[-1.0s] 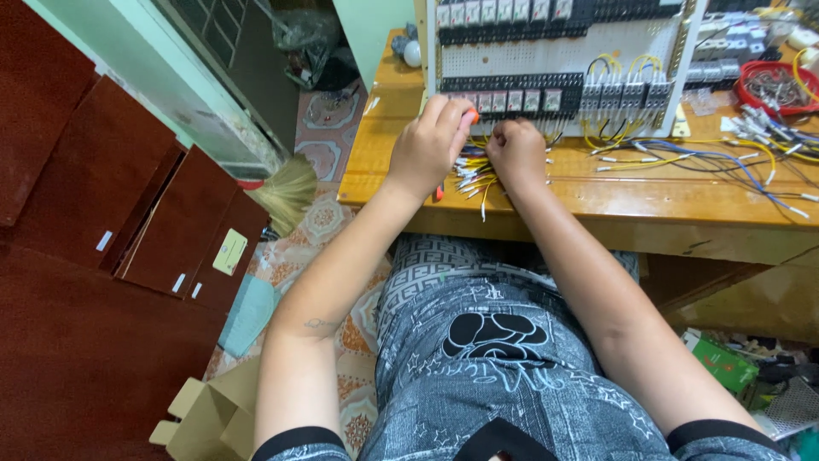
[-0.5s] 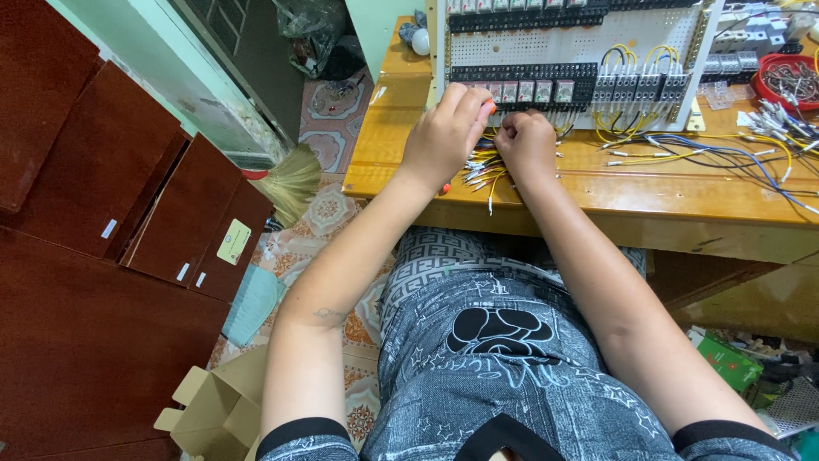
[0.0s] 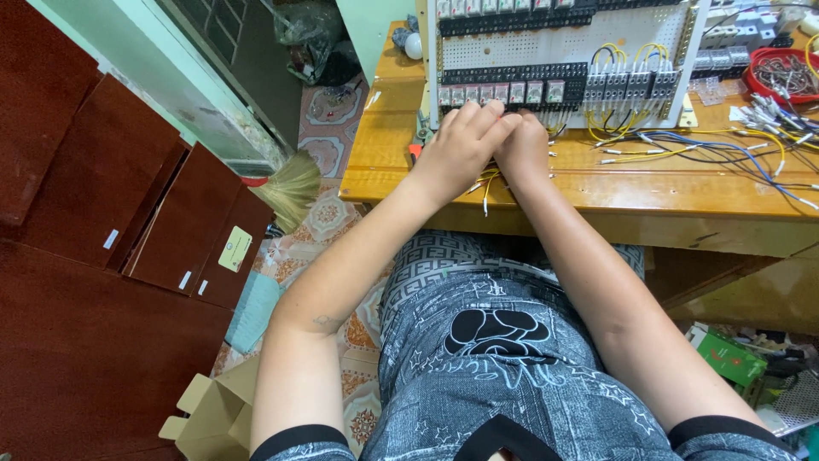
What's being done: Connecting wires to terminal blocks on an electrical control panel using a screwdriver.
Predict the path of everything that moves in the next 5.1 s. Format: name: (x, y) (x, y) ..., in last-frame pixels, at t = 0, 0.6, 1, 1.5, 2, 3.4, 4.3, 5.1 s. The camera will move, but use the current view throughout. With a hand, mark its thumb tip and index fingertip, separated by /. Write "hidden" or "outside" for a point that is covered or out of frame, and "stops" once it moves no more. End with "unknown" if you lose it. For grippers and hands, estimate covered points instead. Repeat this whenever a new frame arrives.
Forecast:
screwdriver with orange-red handle: (486, 111) (489, 108) (496, 106) (504, 105) hidden hidden hidden hidden
left hand: (500, 139)/(512, 116) (501, 124)/(516, 92) (491, 113)/(515, 89) (501, 103)/(510, 78) (518, 104)/(515, 66) (495, 109)/(522, 84) (506, 120)/(511, 119) (490, 105)/(487, 116)

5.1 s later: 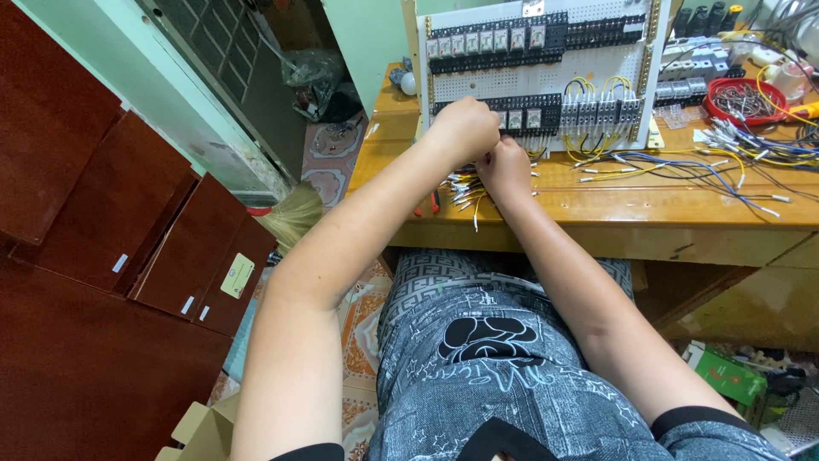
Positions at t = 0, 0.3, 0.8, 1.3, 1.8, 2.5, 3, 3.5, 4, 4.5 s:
left hand: (478, 130)/(475, 140) (472, 135)/(466, 145) (484, 131)/(481, 142) (488, 133)/(502, 120) (487, 127)/(483, 108) (475, 130)/(493, 107) (482, 126)/(502, 120) (481, 132)/(503, 111) (479, 136)/(504, 123) (478, 141)/(493, 120)

